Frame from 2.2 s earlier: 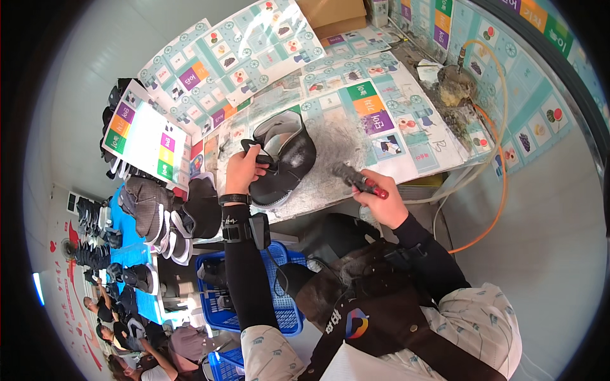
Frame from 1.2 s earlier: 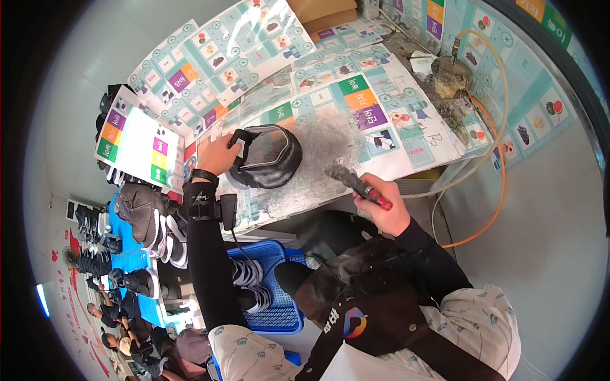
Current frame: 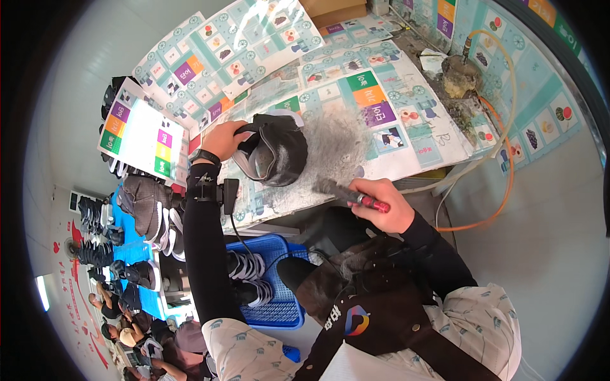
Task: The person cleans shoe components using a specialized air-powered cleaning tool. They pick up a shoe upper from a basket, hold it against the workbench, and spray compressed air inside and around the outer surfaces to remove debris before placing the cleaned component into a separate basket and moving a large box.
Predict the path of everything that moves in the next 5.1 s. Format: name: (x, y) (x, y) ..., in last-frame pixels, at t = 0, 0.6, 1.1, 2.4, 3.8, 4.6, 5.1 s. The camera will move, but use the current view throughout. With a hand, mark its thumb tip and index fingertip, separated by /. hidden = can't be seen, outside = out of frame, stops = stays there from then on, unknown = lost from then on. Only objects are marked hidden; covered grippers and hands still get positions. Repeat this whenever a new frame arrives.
black shoe with white sole: (273, 149) (266, 134) (269, 147) (189, 253) hidden hidden hidden
spray gun with red knobs: (351, 195) (364, 170) (347, 183) (372, 112) (361, 141) (371, 134) (413, 131)
left hand: (246, 132)/(245, 125) (232, 120)/(239, 112) (244, 132)/(248, 124) (167, 284)/(174, 282) (198, 293)/(189, 292) (286, 241)/(291, 231) (309, 132)/(320, 131)
right hand: (356, 204)/(355, 194) (366, 186)/(360, 171) (354, 197)/(351, 187) (375, 124)/(369, 101) (347, 188)/(335, 177) (387, 152)/(392, 142) (432, 156)/(437, 149)

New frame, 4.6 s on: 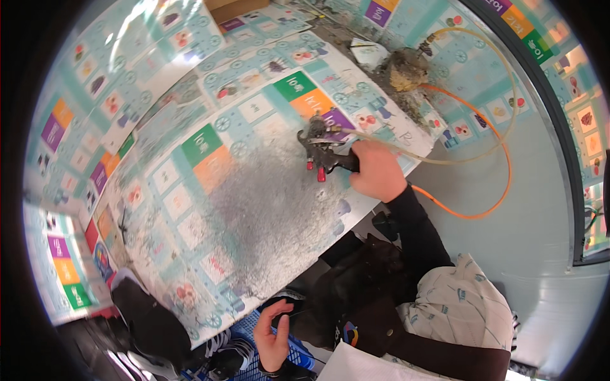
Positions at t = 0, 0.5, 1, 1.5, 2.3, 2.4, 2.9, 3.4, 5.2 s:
spray gun with red knobs: (327, 152) (374, 140) (377, 136) (382, 131) stops
round pot lid with tube: (413, 60) (413, 60) (413, 60) (407, 54) (383, 67) (387, 71) (376, 79) (371, 83) hidden
left hand: (285, 315)/(281, 302) (333, 195)/(336, 185) (400, 65)/(392, 49) (407, 56)/(402, 53) (387, 71)/(385, 65) (387, 76)/(388, 67) (382, 75)/(379, 72) (375, 76)/(372, 81) (431, 272)/(428, 271)
right hand: (357, 170)/(359, 157) (403, 160)/(405, 151) (418, 175)/(420, 157) (445, 190)/(442, 181) (440, 217)/(437, 218) (445, 235)/(443, 236) (434, 312)/(429, 317) (407, 344)/(401, 348) (391, 363)/(384, 366)

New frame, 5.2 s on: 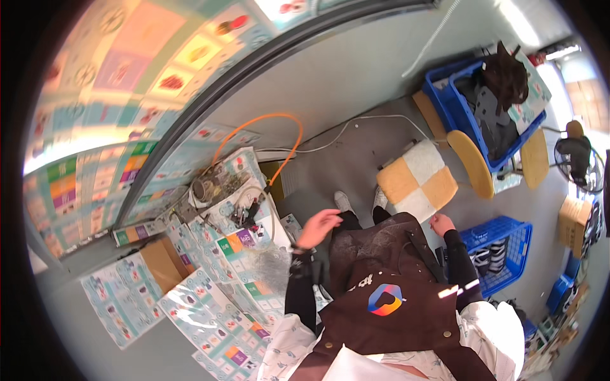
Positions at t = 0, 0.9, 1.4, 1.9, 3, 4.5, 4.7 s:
large metal can with yellow top: (274, 186) (265, 180) (280, 184) (317, 180) (413, 181) (446, 207) (446, 208)
small white cap: hidden (248, 182) (252, 179) (295, 162) (398, 158) (424, 187) (422, 180)
left hand: (335, 217)/(338, 210) (262, 189)/(257, 189) (275, 182)/(272, 190) (315, 178)/(309, 182) (422, 168)/(418, 177) (418, 189)/(420, 186) (425, 176)/(416, 178)
right hand: (433, 216)/(433, 221) (430, 258)/(428, 258) (425, 251)/(425, 252) (428, 254)/(427, 255) (439, 247)/(438, 246) (442, 229)/(440, 230) (442, 228)/(441, 229)

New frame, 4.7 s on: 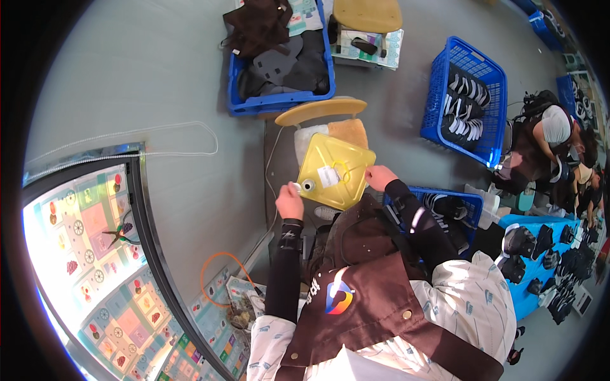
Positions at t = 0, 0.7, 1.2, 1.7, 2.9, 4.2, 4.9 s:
large metal can with yellow top: (335, 171) (335, 169) (325, 179) (328, 172) (277, 204) (223, 324) (225, 328)
small white cap: (295, 187) (348, 308) hidden hidden (290, 346) hidden hidden
left hand: (293, 183)/(294, 189) (336, 309)/(349, 313) (361, 311)/(351, 310) (339, 186)/(339, 184) (261, 221)/(267, 218) (227, 343)/(226, 342) (235, 339)/(233, 339)
right hand: (366, 173)/(369, 174) (379, 144)/(382, 145) (366, 156)/(372, 157) (390, 138)/(391, 137) (308, 144)/(308, 147) (227, 268)/(226, 264) (236, 297)/(231, 294)

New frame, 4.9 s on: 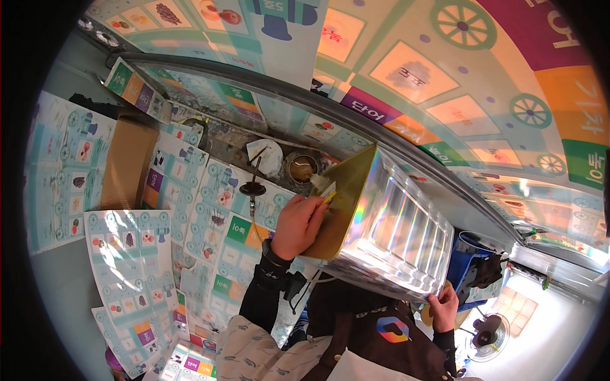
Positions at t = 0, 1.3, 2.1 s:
right hand: (430, 292)/(441, 297) (428, 303)/(443, 311) (429, 306)/(444, 314)

